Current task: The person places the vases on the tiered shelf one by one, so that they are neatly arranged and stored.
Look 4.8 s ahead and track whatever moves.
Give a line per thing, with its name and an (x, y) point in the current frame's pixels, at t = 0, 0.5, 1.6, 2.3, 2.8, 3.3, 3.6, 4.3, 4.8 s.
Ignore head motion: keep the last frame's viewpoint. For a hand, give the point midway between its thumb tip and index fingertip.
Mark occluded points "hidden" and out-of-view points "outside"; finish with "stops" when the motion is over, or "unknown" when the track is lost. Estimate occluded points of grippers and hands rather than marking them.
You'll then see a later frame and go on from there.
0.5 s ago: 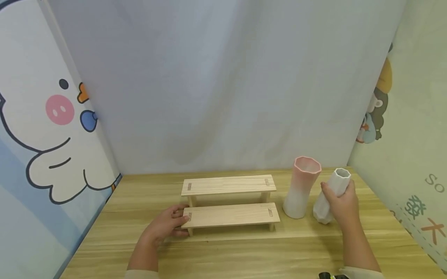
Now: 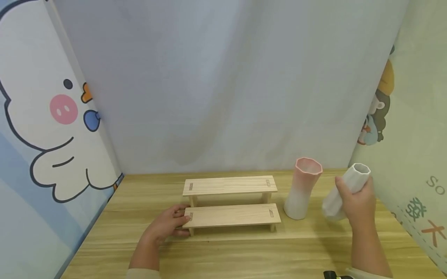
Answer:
white ribbed vase: (346, 192) (355, 190) (304, 197) (261, 212) (237, 207) (222, 197) (214, 192) (203, 188) (199, 190)
right hand: (336, 174) (343, 169) (290, 175) (249, 193) (225, 189) (211, 178) (205, 175) (194, 172) (189, 172)

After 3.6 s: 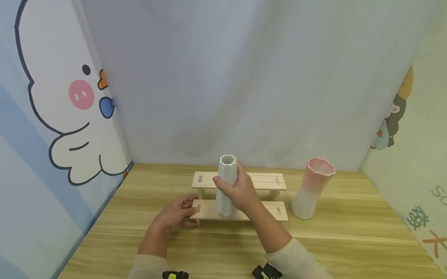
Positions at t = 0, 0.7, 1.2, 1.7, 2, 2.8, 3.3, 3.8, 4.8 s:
white ribbed vase: (226, 186) (214, 182) (209, 183) stops
right hand: (217, 169) (205, 165) (201, 165) (200, 166) (200, 167) (199, 170) (199, 170) (199, 170) (233, 168)

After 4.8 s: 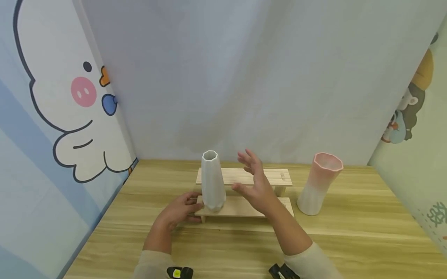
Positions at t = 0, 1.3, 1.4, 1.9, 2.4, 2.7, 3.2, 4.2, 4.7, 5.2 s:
right hand: (236, 164) (276, 173) (278, 177) (294, 176) (321, 169) (344, 165) (351, 164) (314, 167) (311, 168) (308, 169)

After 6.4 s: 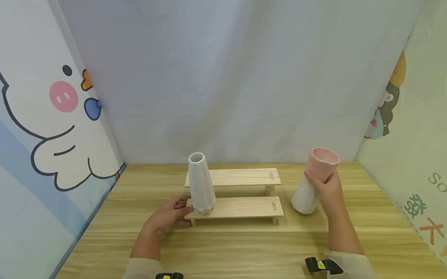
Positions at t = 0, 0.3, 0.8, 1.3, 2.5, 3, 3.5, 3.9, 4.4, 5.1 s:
pink and white vase: (314, 181) (317, 181) (319, 177) (314, 174) (283, 179) (277, 180) (273, 181) (271, 182) stops
right hand: (305, 165) (308, 163) (310, 159) (304, 158) (274, 166) (267, 169) (263, 170) (261, 173) (260, 172) (259, 169)

